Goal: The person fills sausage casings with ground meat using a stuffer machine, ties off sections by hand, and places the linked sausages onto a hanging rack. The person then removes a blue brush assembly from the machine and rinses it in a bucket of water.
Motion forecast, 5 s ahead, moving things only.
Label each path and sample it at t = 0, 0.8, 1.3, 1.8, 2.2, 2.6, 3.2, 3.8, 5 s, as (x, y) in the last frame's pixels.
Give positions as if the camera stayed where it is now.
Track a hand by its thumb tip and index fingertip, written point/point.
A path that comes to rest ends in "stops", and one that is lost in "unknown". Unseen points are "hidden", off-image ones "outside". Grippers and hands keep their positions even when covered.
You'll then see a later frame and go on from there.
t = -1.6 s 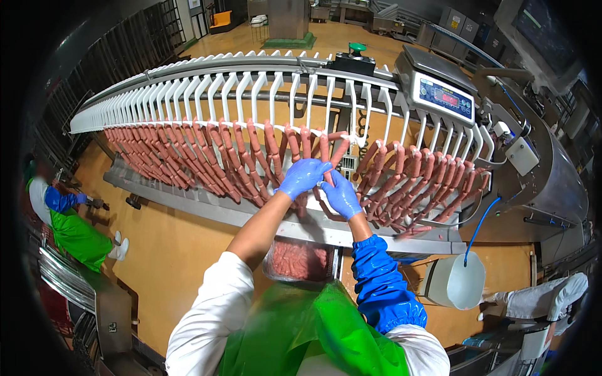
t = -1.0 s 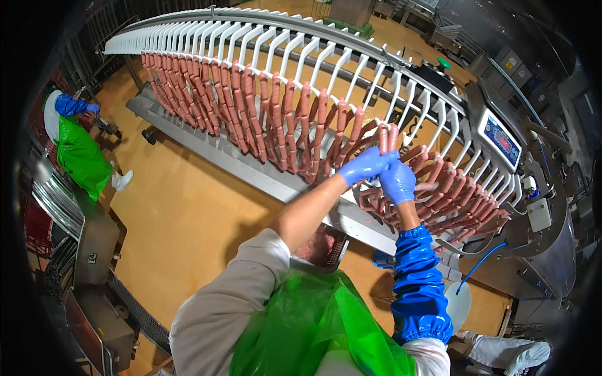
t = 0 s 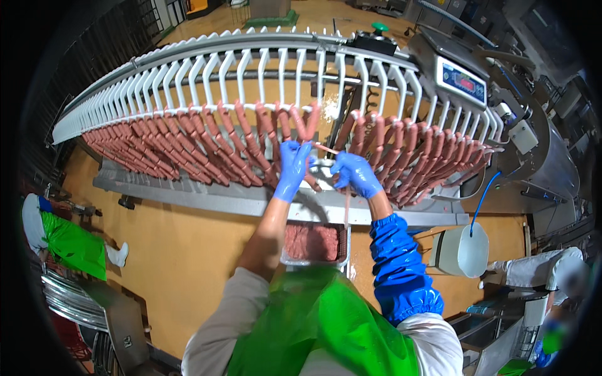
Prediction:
string of linked sausages: (414, 158) (398, 157) (400, 160) (404, 161) (415, 166) (406, 165) (396, 162) (390, 157) (398, 162)
left hand: (311, 143)/(311, 139) (281, 150)/(286, 147) (297, 214)/(304, 213) (347, 154)/(340, 159) (337, 146)/(338, 147) (344, 177)/(358, 179) (331, 194)/(327, 192) (319, 176)/(314, 191) (329, 173)/(336, 177)
right hand: (335, 160)/(329, 163) (319, 130)/(321, 136) (334, 132)/(340, 128) (347, 201)/(358, 190) (390, 200)/(383, 193) (343, 212)/(334, 216) (318, 162)/(330, 160) (326, 149)/(316, 159) (340, 192)/(336, 192)

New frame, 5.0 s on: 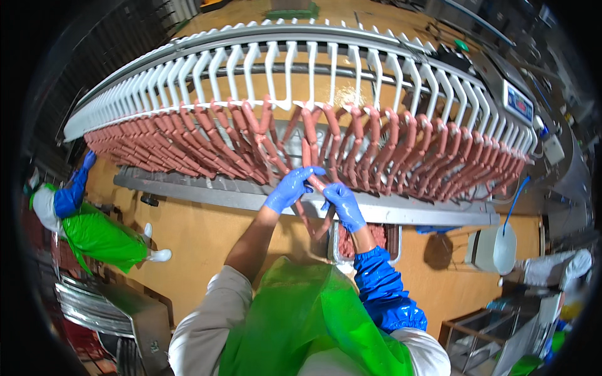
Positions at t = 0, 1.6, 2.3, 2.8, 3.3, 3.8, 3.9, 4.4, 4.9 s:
string of linked sausages: (395, 155) (402, 153) (402, 150) (400, 153) (412, 155) (405, 154) (410, 158) (421, 155) (374, 144)
left hand: (311, 170)/(322, 174) (301, 184)/(303, 152) (310, 138)/(319, 125) (323, 140)/(323, 157) (336, 139)/(339, 151) (320, 182)/(325, 165) (327, 181)/(329, 162) (349, 186)/(350, 155) (275, 159)/(280, 154)
right hand: (324, 191)/(322, 191) (298, 174)/(295, 179) (340, 134)/(343, 132) (337, 135)/(341, 139) (339, 144)/(344, 130) (363, 159)/(369, 174) (366, 170)/(372, 187) (388, 175)/(392, 174) (305, 186)/(301, 177)

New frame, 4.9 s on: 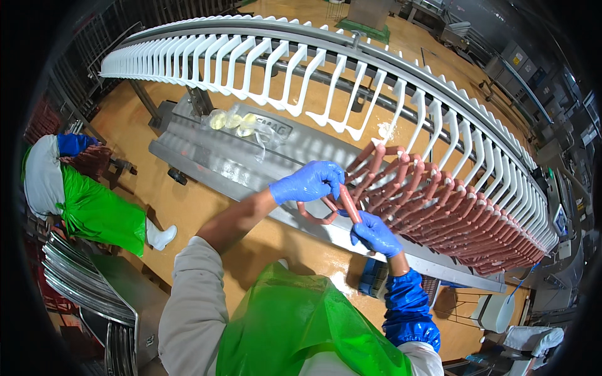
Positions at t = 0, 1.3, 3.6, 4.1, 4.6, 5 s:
string of linked sausages: (428, 205) (480, 203) (485, 205) (498, 206) (510, 217) (536, 235)
left hand: (334, 187)/(340, 185) (389, 148)/(384, 170) (352, 143)/(350, 150) (351, 185)/(343, 197) (491, 273)/(483, 258) (532, 290)/(523, 282)
right hand: (353, 223)/(350, 211) (394, 155)/(392, 146) (460, 269)/(469, 273) (477, 267)/(472, 262) (569, 280)/(569, 277) (568, 269)/(566, 268)

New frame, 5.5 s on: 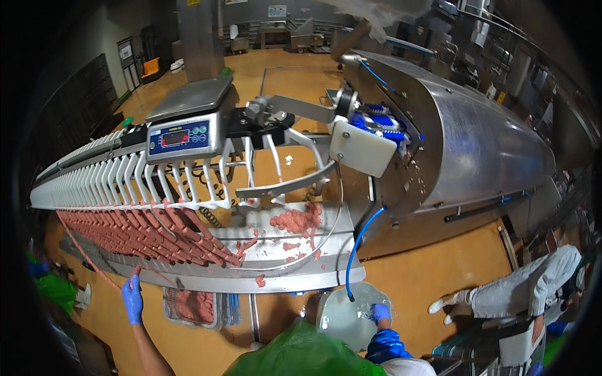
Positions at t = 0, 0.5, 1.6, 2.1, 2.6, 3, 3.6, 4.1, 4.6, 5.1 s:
string of linked sausages: (146, 235) (139, 238) (140, 241) (139, 237) (143, 237) (143, 235) (149, 239) (123, 242) (106, 250) (94, 241)
left hand: (134, 277)/(135, 271) (128, 275)/(129, 269) (142, 282)/(142, 294) (143, 289)/(145, 298) (144, 292)/(146, 291) (145, 289)/(146, 285) (143, 300)/(146, 303) (132, 322)/(134, 317) (123, 333)/(128, 332) (123, 329)/(127, 328)
right hand: (371, 303)/(371, 303) (369, 276)/(366, 283) (358, 328)/(360, 327) (356, 324)/(356, 324) (354, 323)/(353, 326) (352, 328)/(353, 333) (354, 329)/(353, 332) (343, 330)/(344, 323) (252, 314)/(257, 307) (122, 329)/(122, 330)

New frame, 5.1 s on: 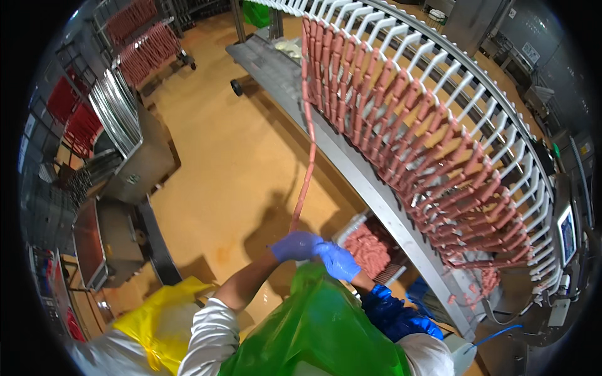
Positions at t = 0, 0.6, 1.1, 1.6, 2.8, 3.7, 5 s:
string of linked sausages: (395, 136) (389, 134) (390, 147) (372, 122) (379, 116) (388, 124) (413, 168)
left hand: (324, 253)/(323, 250) (298, 200)/(289, 204) (298, 162)/(292, 164) (290, 100)/(291, 106) (303, 50)/(299, 55) (291, 49)/(299, 54) (281, 112)/(283, 117)
right hand: (323, 252)/(316, 250) (330, 219)/(329, 222) (369, 227)/(369, 231) (302, 112)/(308, 109) (285, 50)/(295, 51) (293, 52)/(293, 55) (276, 228)/(277, 234)

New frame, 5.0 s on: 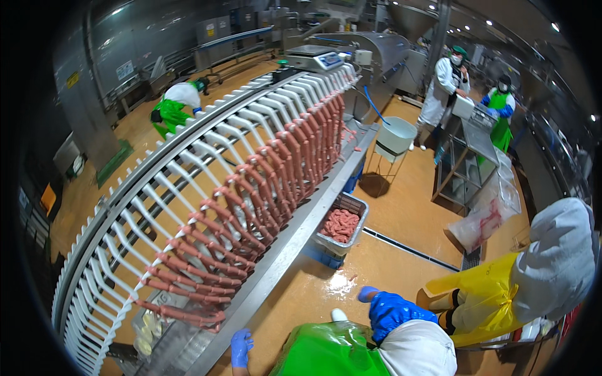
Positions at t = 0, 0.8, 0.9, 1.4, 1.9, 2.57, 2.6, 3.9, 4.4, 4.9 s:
string of linked sausages: (259, 202) (259, 202) (259, 202) (259, 202) (259, 202) (259, 202) (259, 202) (284, 204) (281, 195) (283, 187)
left hand: (245, 328)/(248, 327) (363, 244)/(357, 248) (367, 235)/(363, 238) (376, 169)/(375, 173) (359, 146)/(356, 147) (349, 174)/(346, 178) (350, 174)/(347, 177) (385, 141)/(386, 142) (398, 141)/(397, 142) (388, 140)/(387, 142)
right hand: (360, 297)/(362, 296) (411, 272)/(412, 272) (410, 258)/(411, 258) (384, 174)/(381, 173) (357, 150)/(355, 151) (408, 159)/(409, 161) (407, 159)/(408, 161) (365, 132)/(356, 129) (376, 132)/(372, 129) (386, 128)/(388, 135)

